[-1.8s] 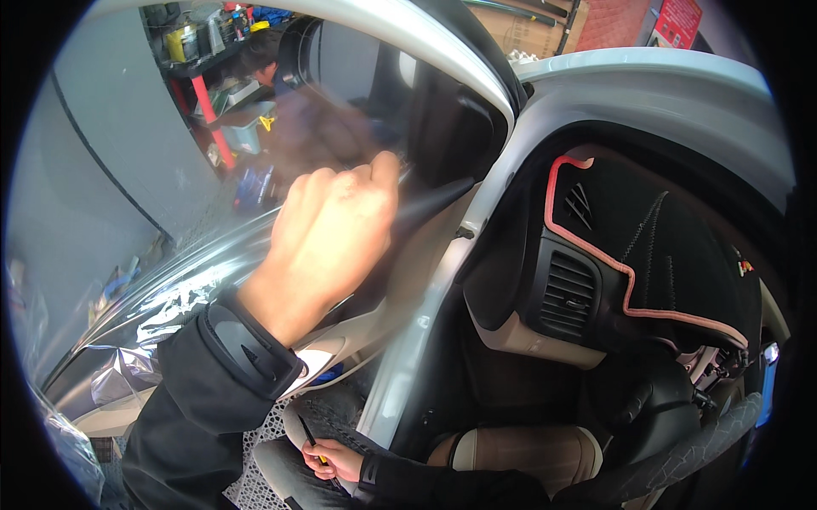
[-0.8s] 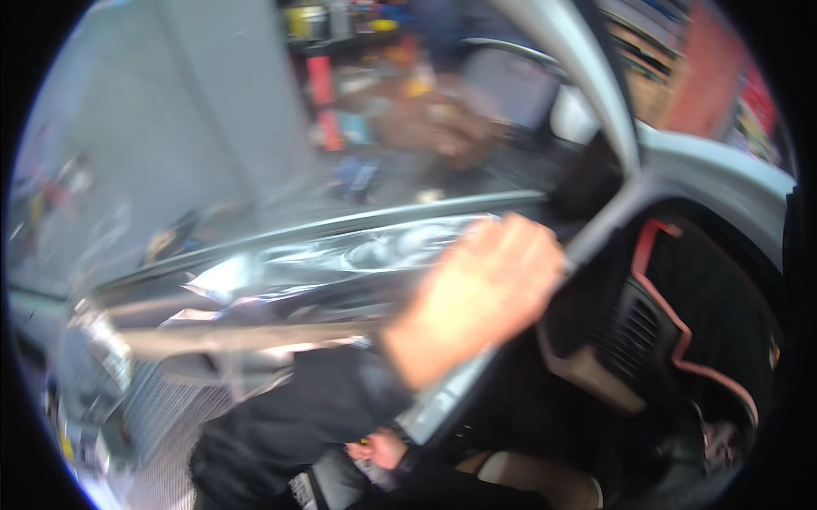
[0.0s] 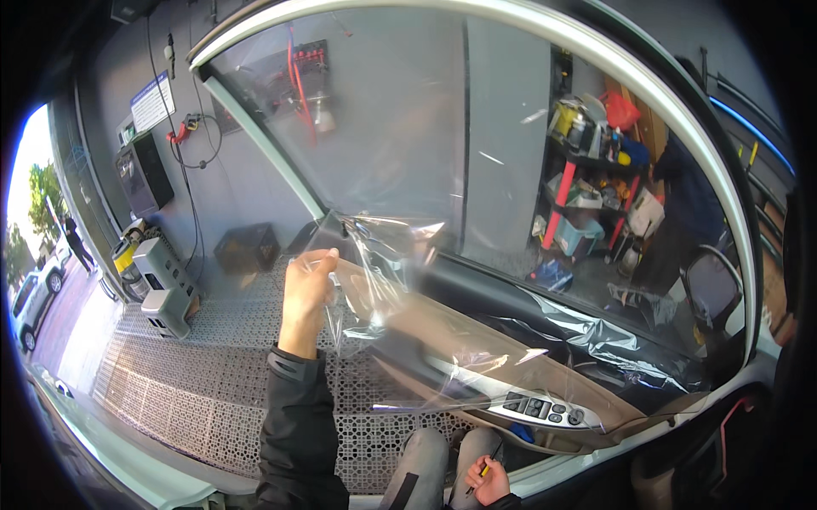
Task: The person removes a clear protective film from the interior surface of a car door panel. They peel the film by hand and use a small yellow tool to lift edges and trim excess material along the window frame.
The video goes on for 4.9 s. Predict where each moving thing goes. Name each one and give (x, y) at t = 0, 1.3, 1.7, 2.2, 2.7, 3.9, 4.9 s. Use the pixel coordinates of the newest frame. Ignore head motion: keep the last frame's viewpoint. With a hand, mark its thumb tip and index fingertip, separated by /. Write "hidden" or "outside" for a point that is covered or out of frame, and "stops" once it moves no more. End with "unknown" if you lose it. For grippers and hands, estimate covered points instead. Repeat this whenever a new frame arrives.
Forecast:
clear plastic film: (428, 312) (531, 288) (531, 322) (536, 370) (536, 402) (518, 372) (518, 372)
left hand: (333, 251)/(335, 255) (483, 252)/(479, 260) (501, 384)/(506, 380) (478, 498)/(493, 488) outside (489, 354)/(478, 323) (552, 336)/(529, 350)

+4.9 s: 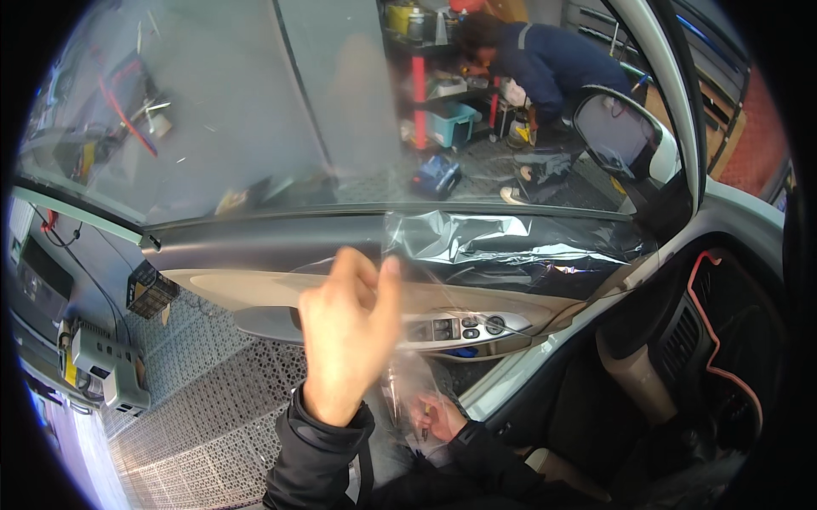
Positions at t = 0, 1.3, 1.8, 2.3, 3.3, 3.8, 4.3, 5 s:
clear plastic film: (428, 287) (516, 276) (543, 295) (549, 350) (505, 432) (322, 426) (256, 417) hidden
left hand: (389, 260)/(367, 288) (504, 248)/(457, 234) (538, 259)/(527, 268) (609, 366)/(599, 362) (581, 496)/(569, 500) (247, 403)/(238, 396) (180, 418)/(172, 411) (573, 326)/(573, 297)
right hand: (421, 396)/(417, 400) (422, 395)/(409, 397) (427, 393)/(412, 394) (433, 392)/(418, 394) (422, 387)/(408, 389) (425, 391)/(423, 398) (434, 386)/(431, 394) (420, 385)/(416, 395)

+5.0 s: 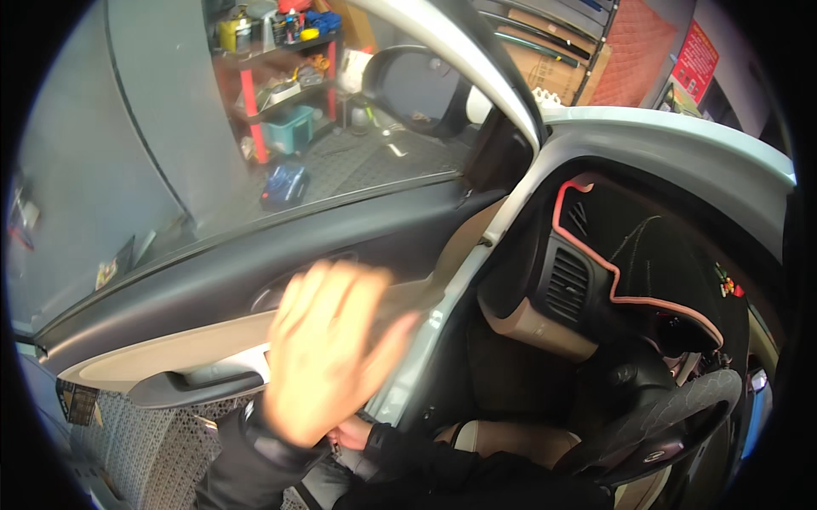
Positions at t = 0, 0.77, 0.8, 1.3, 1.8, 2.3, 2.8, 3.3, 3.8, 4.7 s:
yellow and black utility knife: (336, 442) (329, 428) (328, 427) (327, 428) (328, 428) (329, 428) (329, 424) (327, 424) (329, 426) hidden
left hand: (399, 322)/(380, 293) (460, 212)/(455, 210) (461, 213)/(455, 212) (466, 211)/(457, 208) (470, 179)/(455, 187) (457, 177)/(441, 205) (230, 392)/(238, 398) (182, 490)/(181, 502) (387, 283)/(396, 244) (456, 191)/(464, 184)

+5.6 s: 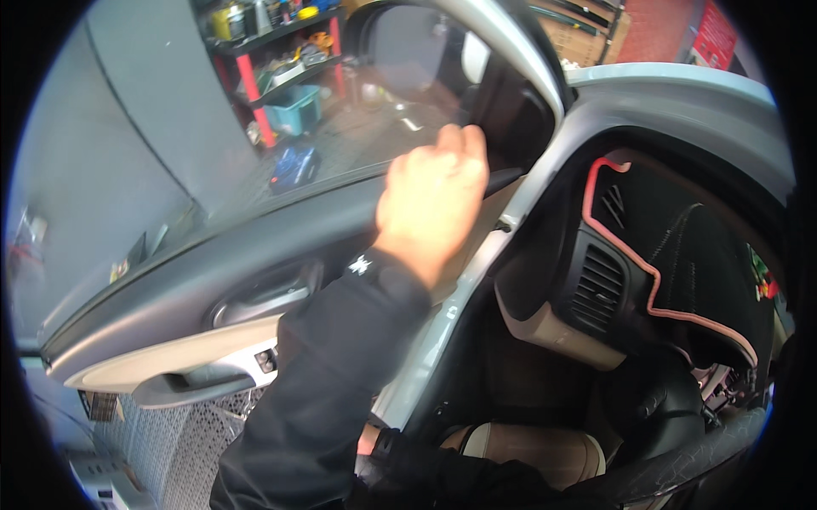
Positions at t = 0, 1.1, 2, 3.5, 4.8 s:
left hand: (453, 180)/(461, 153) (449, 162)/(450, 154) (442, 193)/(451, 181) (423, 198)/(433, 182) (458, 181)/(452, 179)

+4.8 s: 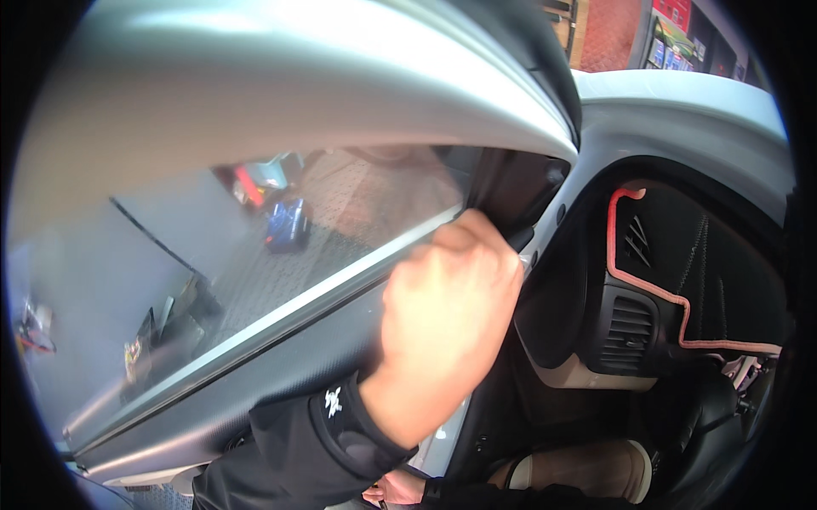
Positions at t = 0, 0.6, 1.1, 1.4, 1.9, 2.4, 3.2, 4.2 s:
yellow and black utility knife: hidden (373, 478) (374, 480) outside outside outside outside outside
left hand: (461, 261)/(455, 263) (457, 273)/(458, 267) (437, 272)/(446, 275) (286, 492)/(288, 486) outside outside outside outside
right hand: (363, 468)/(370, 480) (362, 467)/(368, 478) (365, 468)/(373, 479) (362, 501)/outside outside (459, 329)/(465, 310) (448, 219)/(471, 221) (460, 205)/(485, 205)

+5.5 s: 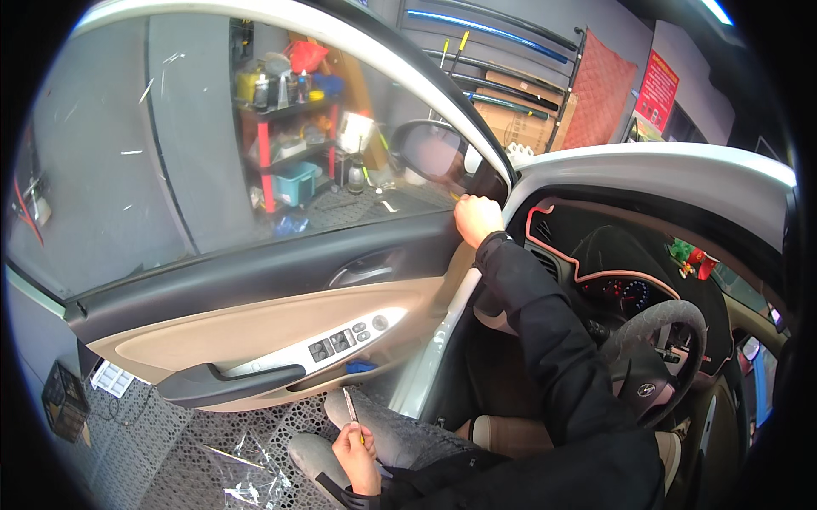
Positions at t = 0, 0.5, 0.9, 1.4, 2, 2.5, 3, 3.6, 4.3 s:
yellow and black utility knife: (359, 433) (357, 429) (357, 427) (354, 429) (361, 428) (362, 429) (357, 413) (386, 423) (376, 434)
left hand: (353, 424)/(366, 435) (353, 421)/(367, 434) (352, 422)/(367, 434) (350, 425)/(364, 436) (360, 426)/(372, 438) (361, 426)/(373, 439) (362, 414)/(370, 415) (447, 234)/(456, 219) (457, 218)/(460, 211)
right hand: (463, 211)/(467, 212) (463, 202)/(466, 208) (453, 203)/(461, 210) (454, 205)/(462, 212) (452, 204)/(464, 210) (456, 202)/(466, 209) (383, 374)/(378, 370) (380, 424)/(375, 436) (365, 427)/(365, 437)

